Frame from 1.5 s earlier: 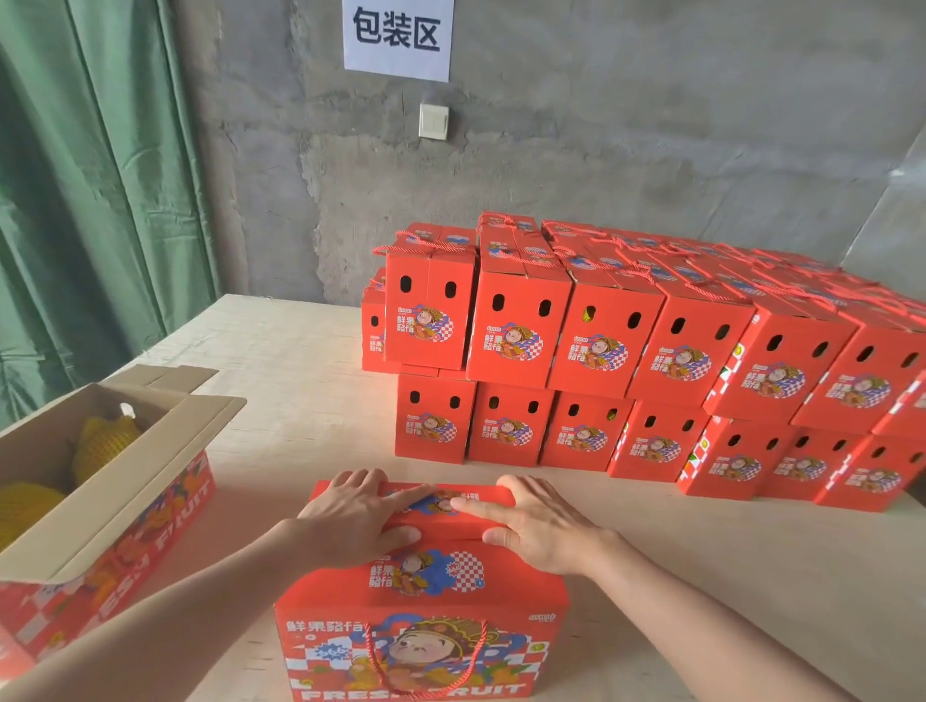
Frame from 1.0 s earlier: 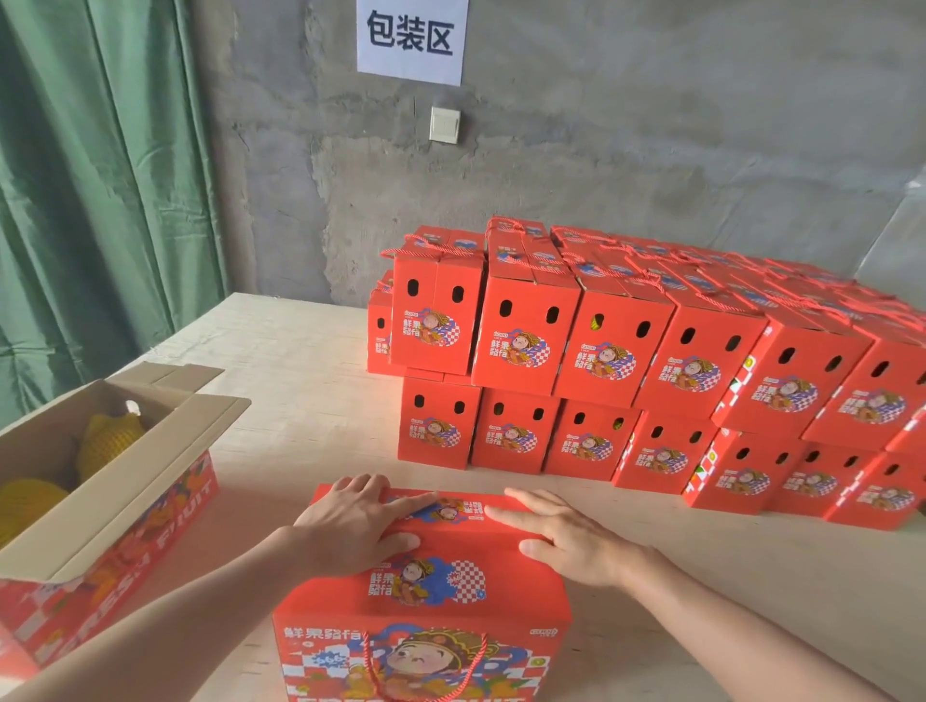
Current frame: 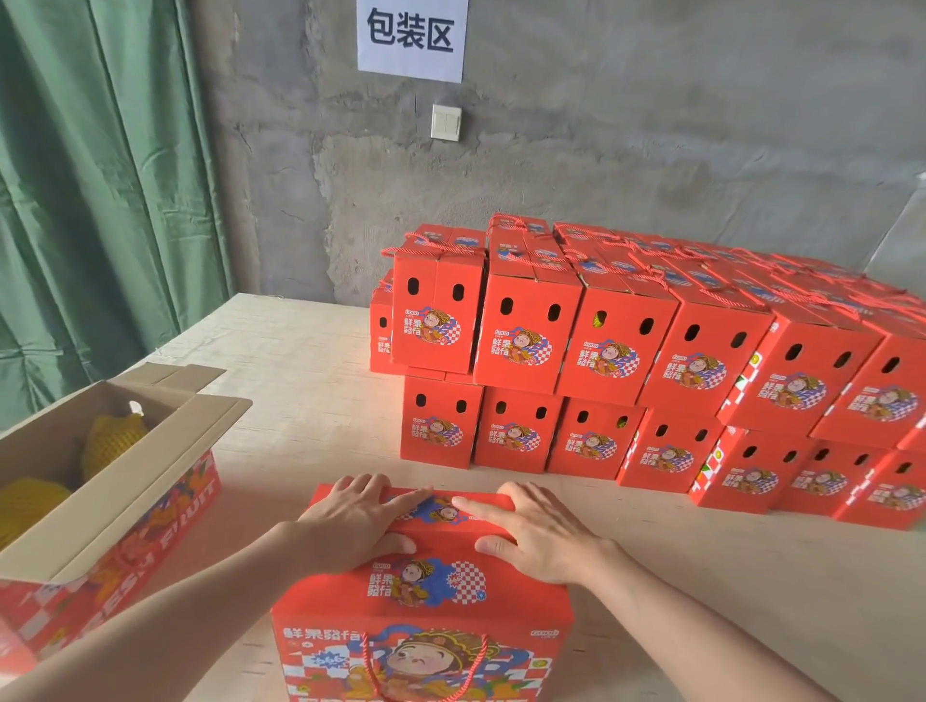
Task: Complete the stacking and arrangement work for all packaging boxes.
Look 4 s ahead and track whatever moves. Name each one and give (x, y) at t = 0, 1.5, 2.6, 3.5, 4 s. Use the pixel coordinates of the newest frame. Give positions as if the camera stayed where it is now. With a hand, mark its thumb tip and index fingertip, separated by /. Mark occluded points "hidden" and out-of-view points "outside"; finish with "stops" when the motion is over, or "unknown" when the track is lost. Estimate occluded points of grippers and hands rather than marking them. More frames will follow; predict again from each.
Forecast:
red fruit gift box with rope handles: (422, 601) (423, 601) (421, 602) (429, 594) (453, 589)
left hand: (418, 541)/(433, 480) (329, 530)/(354, 475) (342, 522)/(345, 475) (393, 422)/(389, 425) (419, 501)/(432, 534)
right hand: (472, 537)/(454, 494) (478, 540)/(457, 497) (481, 535)/(461, 494) (429, 675)/(422, 597) (423, 527)/(456, 500)

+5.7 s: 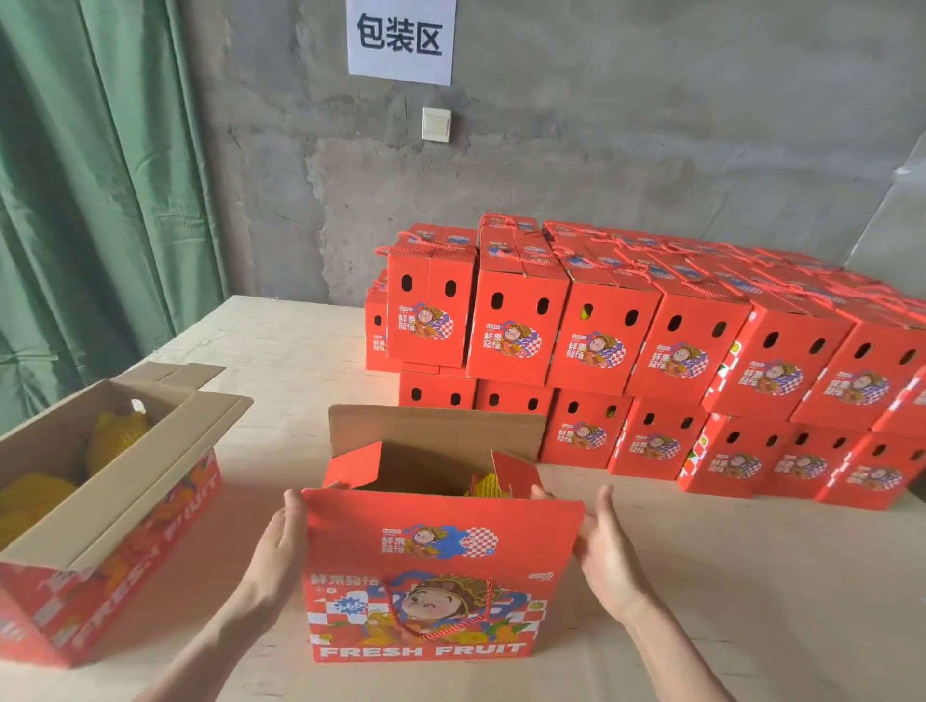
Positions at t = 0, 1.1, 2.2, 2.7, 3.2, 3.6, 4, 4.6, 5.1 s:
red fruit gift box with rope handles: (431, 550) (428, 554) (429, 559) (429, 560) (431, 558) (432, 560) (432, 576) stops
left hand: (296, 474)/(345, 515) (338, 480)/(347, 469) (413, 570)/(392, 481) (396, 520)/(387, 467) (352, 492)/(333, 472) (355, 479)/(346, 454) (341, 492)/(345, 461) (397, 510)/(342, 454) (419, 521)/(396, 466)
right hand: (595, 475)/(529, 492) (536, 503)/(538, 477) (481, 512)/(491, 497) (486, 519)/(487, 475) (513, 501)/(552, 468) (527, 493)/(536, 487) (529, 509)/(563, 472) (519, 507)/(530, 512) (497, 521)/(492, 474)

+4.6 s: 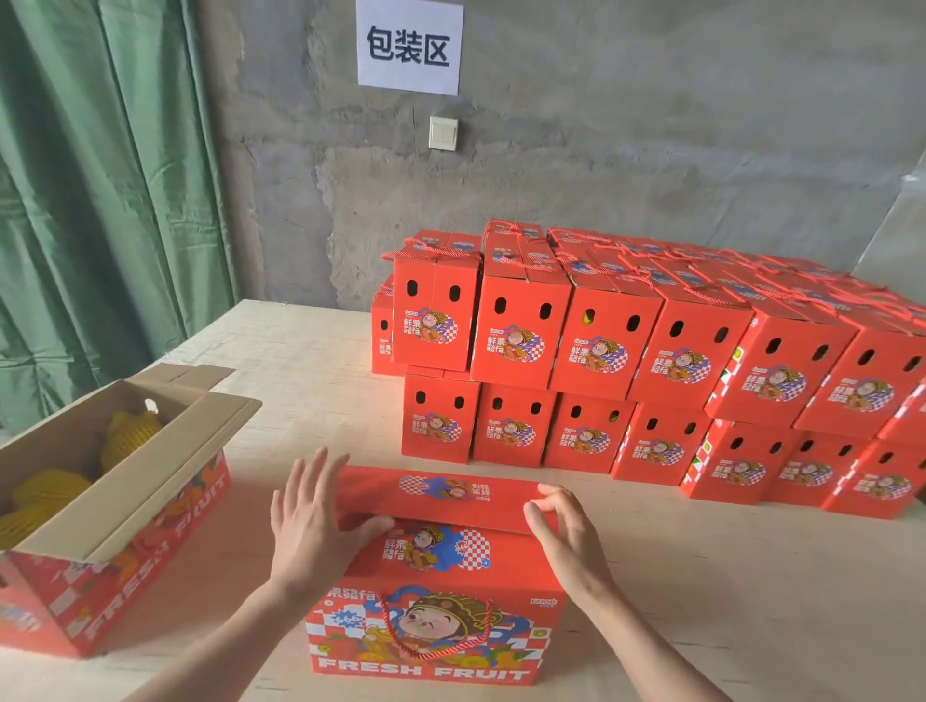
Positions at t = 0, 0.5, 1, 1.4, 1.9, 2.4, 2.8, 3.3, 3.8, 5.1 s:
red fruit gift box with rope handles: (434, 576) (432, 576) (432, 575) (432, 573) (430, 573) (429, 574) (428, 570) (432, 572) (431, 571) (439, 554)
left hand: (399, 509)/(346, 454) (420, 520)/(399, 467) (415, 509)/(422, 455) (416, 505)/(427, 456) (385, 508)/(405, 467) (381, 505)/(402, 462) (387, 505)/(409, 473) (436, 513)/(427, 466) (438, 519)/(452, 480) (440, 501)/(441, 463)
right hand: (519, 508)/(530, 513) (497, 522)/(493, 476) (494, 507)/(472, 478) (458, 510)/(445, 470) (439, 507)/(419, 475) (445, 503)/(423, 473) (435, 517)/(420, 480) (444, 501)/(437, 461) (497, 539)/(480, 499) (440, 542)/(449, 489)

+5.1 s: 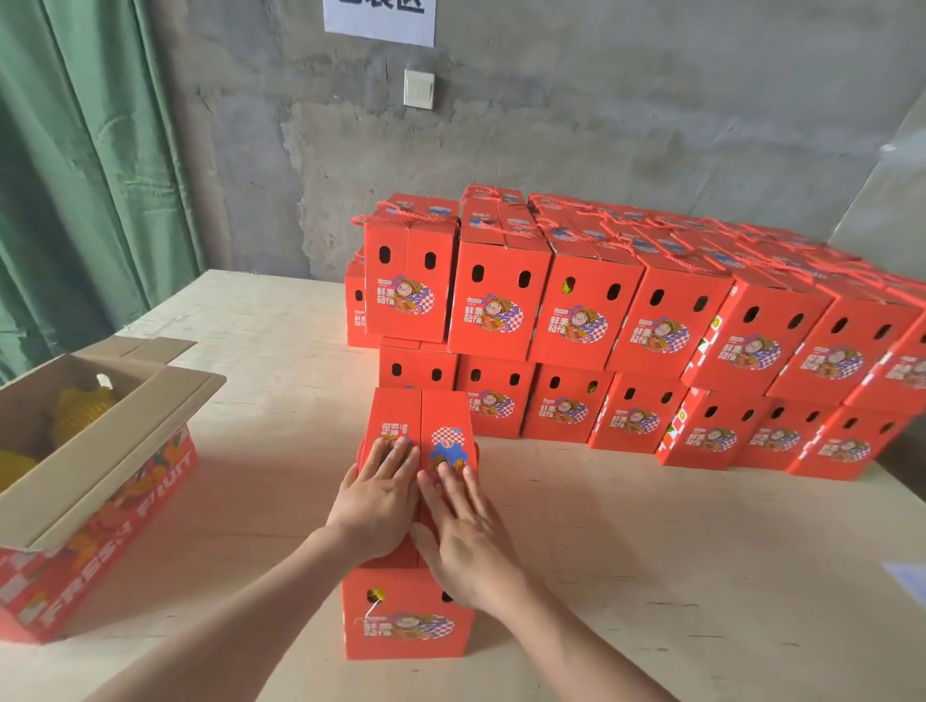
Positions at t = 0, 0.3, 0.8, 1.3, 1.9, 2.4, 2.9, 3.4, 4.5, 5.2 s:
red fruit gift box with rope handles: (414, 528) (415, 529) (416, 532) (414, 535) (410, 524) (325, 464) (292, 433) (318, 374) (344, 354) (344, 354)
red fruit gift box with rope handles: (84, 488) (84, 488) (84, 488) (84, 488) (84, 488) (84, 488) (84, 488) (24, 502) (92, 496) (345, 516)
left hand: (415, 475)/(416, 436) (328, 482)/(309, 500) (371, 418)/(388, 427) (407, 417)/(413, 428) (373, 493)/(363, 442) (299, 429)/(271, 403) (248, 457)/(261, 436) (149, 419)/(169, 384) (124, 424)/(139, 422) (363, 487)/(361, 502)
right hand: (414, 517)/(424, 463) (494, 527)/(478, 543) (465, 411)/(455, 417) (404, 400)/(402, 416) (390, 345)/(390, 353) (314, 302)/(307, 299) (255, 475)/(248, 410) (289, 378)/(286, 337) (177, 444)/(185, 434) (386, 522)/(402, 508)

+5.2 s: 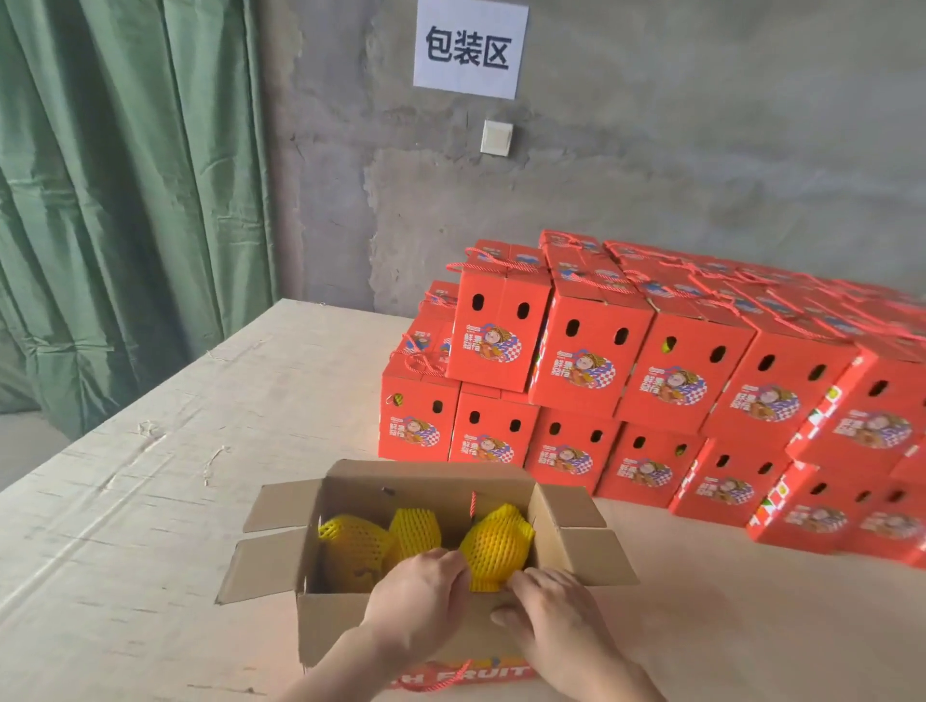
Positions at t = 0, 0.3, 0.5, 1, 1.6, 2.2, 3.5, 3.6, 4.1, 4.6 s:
red fruit gift box with rope handles: (431, 579) (498, 619) (507, 624) (501, 613) (506, 626) (505, 629) (501, 622) stops
left hand: (466, 558)/(460, 572) (465, 536)/(472, 534) (375, 515)/(388, 513) (356, 598)/(356, 594) (419, 529)/(426, 497) (398, 553)/(410, 572) (403, 536)/(414, 506) (417, 541)/(414, 514) (493, 648)/(463, 518) (497, 649)/(458, 532)
right hand: (488, 599)/(499, 582) (574, 633)/(569, 616) (658, 611)/(655, 631) (646, 614)/(635, 615) (610, 577)/(599, 547) (606, 597)/(614, 604) (596, 575)/(598, 536) (574, 627)/(592, 534) (515, 664)/(542, 539) (515, 661)/(546, 553)

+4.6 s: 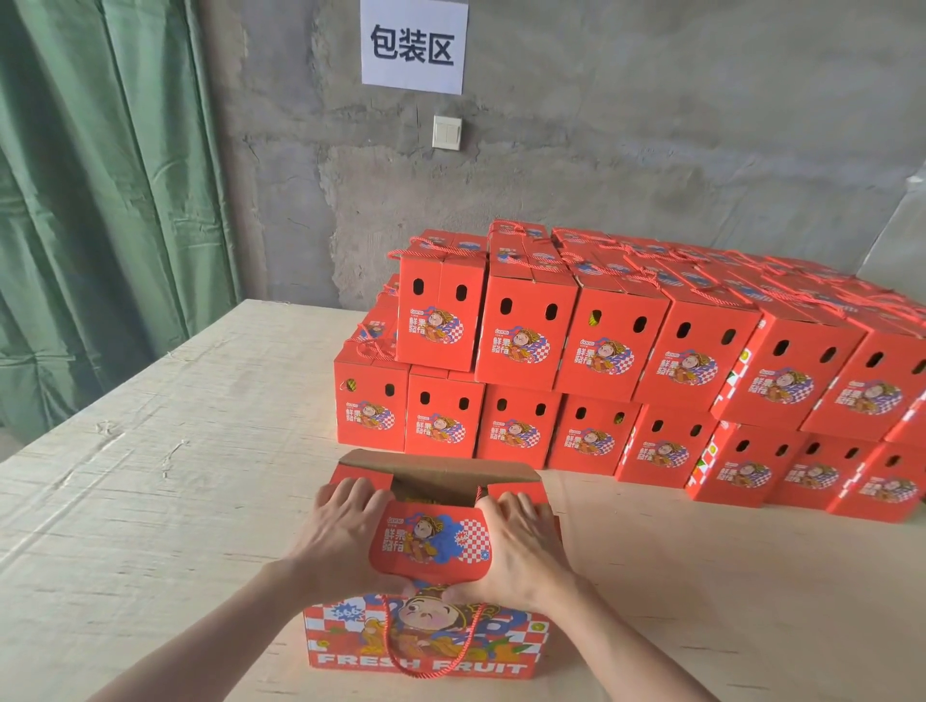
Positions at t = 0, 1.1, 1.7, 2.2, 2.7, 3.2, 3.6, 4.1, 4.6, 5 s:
left hand: (420, 588)/(393, 493) (414, 575)/(401, 483) (389, 504)/(398, 489) (370, 497)/(341, 441) (369, 496)/(321, 431) (371, 495)/(318, 431) (409, 489)/(351, 442) (411, 514)/(378, 502) (429, 529)/(409, 455) (427, 515)/(419, 449)
right hand: (439, 599)/(476, 508) (437, 594)/(464, 509) (478, 517)/(464, 494) (493, 513)/(545, 453) (493, 513)/(555, 447) (496, 513)/(561, 432) (500, 522)/(530, 484) (460, 531)/(472, 485) (469, 524)/(461, 469) (463, 526)/(468, 463)

